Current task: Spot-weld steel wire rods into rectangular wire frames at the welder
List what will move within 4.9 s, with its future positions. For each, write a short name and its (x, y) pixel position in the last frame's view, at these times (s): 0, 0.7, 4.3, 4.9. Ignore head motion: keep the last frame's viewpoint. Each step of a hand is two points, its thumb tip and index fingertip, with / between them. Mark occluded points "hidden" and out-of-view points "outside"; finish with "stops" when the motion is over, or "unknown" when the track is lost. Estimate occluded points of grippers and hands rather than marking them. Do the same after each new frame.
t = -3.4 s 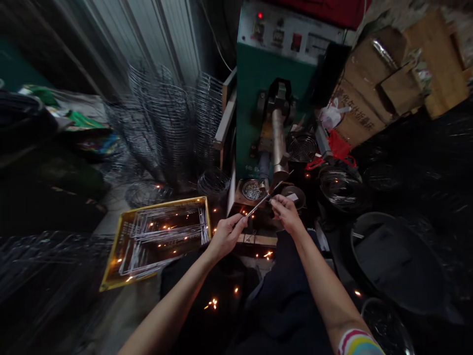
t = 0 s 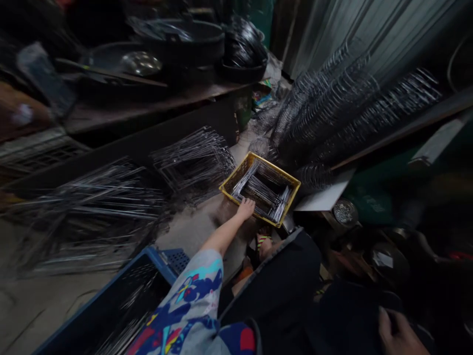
left hand: (255, 211)/(256, 205) (258, 211)/(260, 209) outside outside
right hand: (382, 311)/(385, 318) (370, 298)/(373, 305) unknown

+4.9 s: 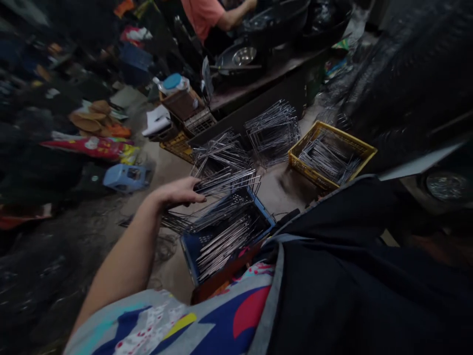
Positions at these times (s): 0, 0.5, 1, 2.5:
bundle of wire frames: (213, 197) (299, 157) (366, 191) (353, 204)
left hand: (205, 202)/(206, 196) (303, 164)/(301, 157) (387, 202)/(385, 185) (380, 218)/(402, 202)

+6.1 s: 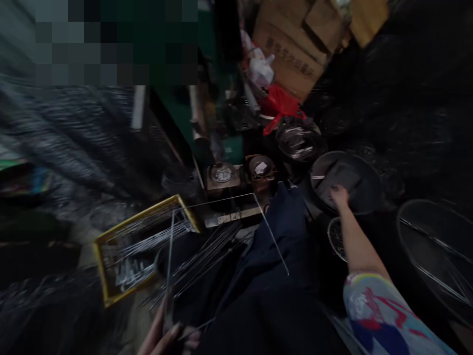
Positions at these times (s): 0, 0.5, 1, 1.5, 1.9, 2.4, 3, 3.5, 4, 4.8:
rectangular wire frame: hidden (221, 238) (218, 232) (222, 231) (236, 237) (245, 237) (253, 244) (255, 228) (255, 224) (232, 221)
straight steel wire rod: hidden (292, 187) (281, 199) (280, 204) (242, 227) (270, 223) (257, 237) (257, 225) (258, 219) (231, 219)
right hand: (329, 188)/(331, 187) (309, 219)/(303, 197) (292, 233)/(287, 208) (285, 232)/(282, 210) (252, 270)/(245, 246) (277, 247)/(272, 227) (283, 272)/(269, 251) (267, 267)/(257, 241) (264, 252)/(256, 234) (247, 261)/(238, 239)

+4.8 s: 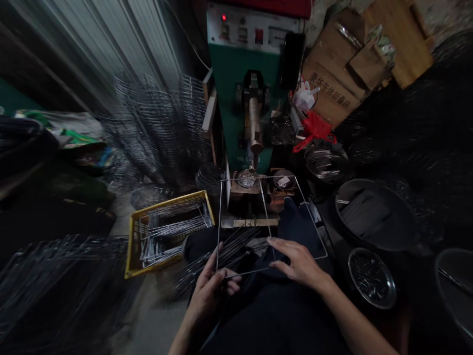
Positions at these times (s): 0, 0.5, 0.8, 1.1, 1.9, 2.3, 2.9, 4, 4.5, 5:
rectangular wire frame: (268, 221) (266, 219) (265, 219) (265, 219) (265, 215) (263, 213) (248, 150) (252, 162) (260, 223) (290, 202)
straight steel wire rod: (268, 219) (266, 219) (264, 217) (265, 216) (264, 212) (262, 211) (248, 149) (252, 162) (257, 219) hidden
left hand: (227, 269)/(219, 247) (225, 268)/(218, 245) (222, 272)/(215, 248) (221, 275)/(214, 252) (222, 271)/(215, 247) (223, 265)/(216, 242) (221, 178)/(214, 165) (223, 197)/(217, 183) unknown
right hand: (277, 261)/(271, 238) (272, 270)/(265, 244) (273, 271)/(263, 245) (275, 275)/(264, 249) (276, 267)/(265, 244) (272, 261)/(263, 239) (262, 174)/(262, 162) (291, 172)/(290, 177) (324, 244)/(315, 238) (357, 261)/(360, 262)

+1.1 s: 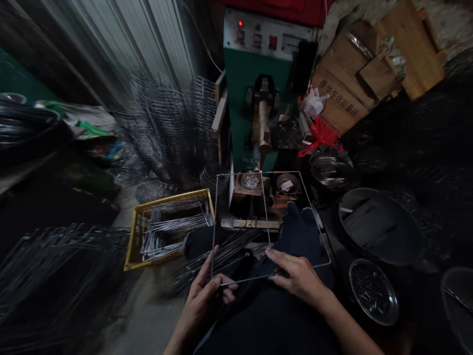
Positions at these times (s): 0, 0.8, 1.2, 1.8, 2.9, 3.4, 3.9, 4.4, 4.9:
rectangular wire frame: (267, 222) (267, 217) (265, 215) (253, 151) (257, 164) (262, 225) (293, 206) (282, 194) (255, 186)
straight steel wire rod: (267, 218) (266, 214) (265, 213) (253, 150) (257, 164) (259, 221) hidden hidden hidden
left hand: (221, 275)/(214, 252) (222, 271)/(215, 247) (223, 265)/(216, 241) (226, 178)/(219, 165) (226, 197)/(220, 183) unknown
right hand: (274, 279)/(264, 252) (275, 271)/(265, 246) (272, 265)/(264, 242) (265, 177)/(267, 164) (295, 176)/(293, 181) (326, 251)/(316, 244) (358, 271)/(361, 273) (373, 274)/(372, 277) (321, 224)/(321, 229)

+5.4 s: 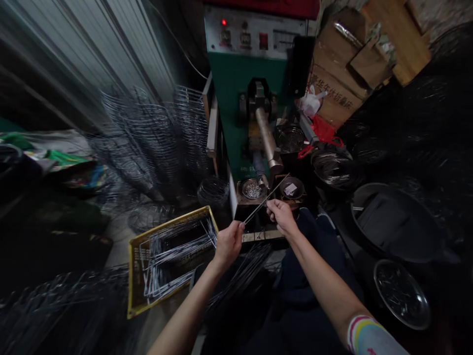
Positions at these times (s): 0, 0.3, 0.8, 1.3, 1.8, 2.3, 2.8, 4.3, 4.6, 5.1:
bundle of wire frames: (236, 276) (236, 276) (236, 276) (236, 276) (236, 276) (236, 276) (236, 276) (236, 276) (249, 284) (251, 279)
rectangular wire frame: (261, 204) (263, 200) (265, 196) (264, 196) (264, 197) (270, 192) (270, 191) hidden hidden hidden
left hand: (242, 226)/(243, 232) (244, 223)/(245, 228) (245, 219)/(245, 225) (245, 217)/(245, 224) (242, 214)/(243, 220) (248, 207)/(244, 216) (248, 205)/(246, 213) (164, 285)/(165, 285) (221, 309)/(218, 318) (238, 297)/(231, 296)
right hand: (266, 202)/(268, 208) (269, 199)/(270, 205) (270, 195)/(271, 201) (270, 193)/(272, 200) (270, 191)/(271, 200) (277, 189)/(278, 200) (277, 188)/(278, 198) (278, 278)/(279, 280) (337, 235)/(336, 234) (391, 240)/(391, 240)

